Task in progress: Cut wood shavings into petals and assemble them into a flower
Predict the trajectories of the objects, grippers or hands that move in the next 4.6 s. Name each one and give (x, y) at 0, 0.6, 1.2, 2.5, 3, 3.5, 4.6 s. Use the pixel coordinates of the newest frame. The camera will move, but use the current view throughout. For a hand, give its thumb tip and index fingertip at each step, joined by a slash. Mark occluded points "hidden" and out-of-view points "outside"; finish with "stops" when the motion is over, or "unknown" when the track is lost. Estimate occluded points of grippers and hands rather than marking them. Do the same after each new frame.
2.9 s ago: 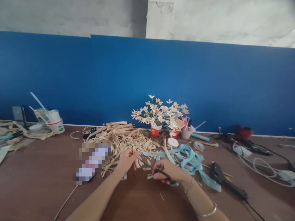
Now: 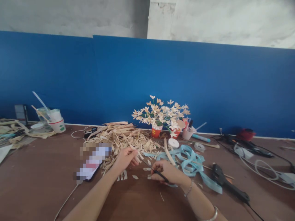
wood shaving strip: (136, 156) (136, 155) (136, 155) (137, 151) (138, 149) (138, 150) (136, 151)
right hand: (150, 179)/(153, 176) (152, 180)/(154, 177) (152, 180)/(153, 178) (148, 176)/(151, 173) (147, 175)/(149, 172) (147, 175)/(149, 172) (153, 176)/(154, 173)

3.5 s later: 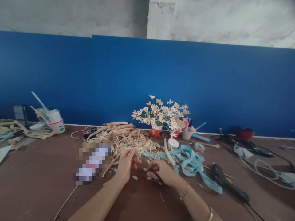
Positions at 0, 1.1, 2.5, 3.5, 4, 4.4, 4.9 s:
black scissors: (153, 170) (156, 168) (155, 171) (164, 158) (166, 158) (165, 159) (165, 161)
wood shaving strip: (138, 150) (136, 152) (139, 158) (129, 151) hidden hidden hidden
wood shaving petal: (135, 177) (135, 177) (135, 177) (135, 177) (135, 177) (136, 178) (139, 162)
left hand: (136, 148)/(136, 151) (135, 147)/(134, 152) (140, 153)/(138, 159) (130, 151)/(130, 153) (128, 150)/(130, 144) (132, 176)/(136, 176) (137, 163)/(139, 163)
right hand: (147, 175)/(149, 172) (153, 176)/(154, 173) (153, 180)/(154, 178) (163, 160)/(165, 158) (165, 163)/(168, 155) (167, 165)/(166, 157) (150, 180)/(148, 180)

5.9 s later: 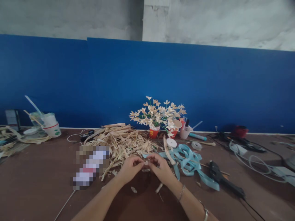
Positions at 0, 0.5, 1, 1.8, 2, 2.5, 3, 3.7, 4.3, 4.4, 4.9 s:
wood shaving petal: (146, 163) (146, 163) (146, 163) (146, 163) (145, 160) (147, 162) (146, 162) (146, 162) (144, 166) (145, 175) (145, 175)
left hand: (144, 164)/(145, 167) (144, 166)/(146, 164) (144, 164)/(144, 168) (141, 163)/(143, 167) (142, 162)/(143, 166) (139, 160)/(141, 162) (145, 165)/(147, 165) (144, 163)/(145, 165) (137, 158)/(138, 161) (136, 157)/(136, 160) (134, 157)/(137, 156)
right hand: (150, 164)/(146, 161) (149, 164)/(148, 166) (150, 163)/(149, 166) (152, 160)/(151, 163) (150, 161)/(148, 161) (150, 162)/(149, 165) (149, 165)/(149, 167) (149, 165)/(149, 167) (148, 165)/(147, 167) (148, 165)/(146, 167) (137, 190)/(138, 191)

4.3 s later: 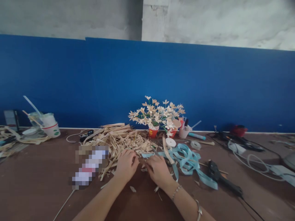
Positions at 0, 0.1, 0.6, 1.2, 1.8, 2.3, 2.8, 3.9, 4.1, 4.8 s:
wood shaving petal: (143, 165) (144, 175) stops
wood shaving petal: (133, 189) (133, 189) (132, 189) (145, 162) (145, 162) (144, 160) (146, 162) stops
left hand: (136, 157)/(137, 160) (135, 157)/(136, 160) (133, 156)/(136, 156) (142, 164)/(145, 165) (144, 163)/(143, 168) (142, 161)/(142, 165) (138, 159)/(138, 163) (131, 156)/(134, 153) (135, 158)/(138, 152) (135, 159)/(139, 159)
right hand: (147, 164)/(146, 167) (147, 165)/(145, 167) (136, 190)/(137, 191) (148, 162)/(148, 166) (148, 163)/(148, 166) (148, 162)/(147, 161) (151, 161)/(151, 165) (155, 158)/(151, 156) (150, 160)/(147, 153) (153, 161)/(150, 164)

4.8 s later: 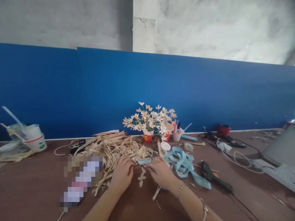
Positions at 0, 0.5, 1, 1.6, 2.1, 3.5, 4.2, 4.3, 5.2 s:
thin flower stem: hidden hidden hidden (155, 148) (146, 157) (136, 164) stops
right hand: (149, 167)/(147, 171) (164, 150)/(163, 153) (158, 151)/(157, 150) (158, 149)/(155, 150) (150, 159)/(146, 156) (138, 166)/(137, 164) (140, 167)/(136, 167) (140, 168)/(136, 167) (138, 165)/(139, 169)

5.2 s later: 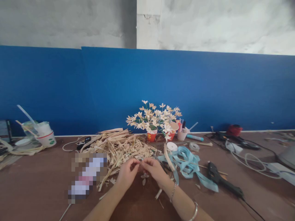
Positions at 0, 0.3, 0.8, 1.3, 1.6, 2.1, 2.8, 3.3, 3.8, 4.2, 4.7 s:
right hand: (141, 163)/(142, 168) (140, 166)/(140, 162) (143, 166)/(138, 166) (142, 166)/(139, 170) (144, 167)/(141, 168) (145, 165)/(139, 161) (144, 168)/(142, 170) (146, 167)/(142, 164) (145, 164)/(144, 167) (144, 166)/(142, 166) (144, 167)/(143, 168)

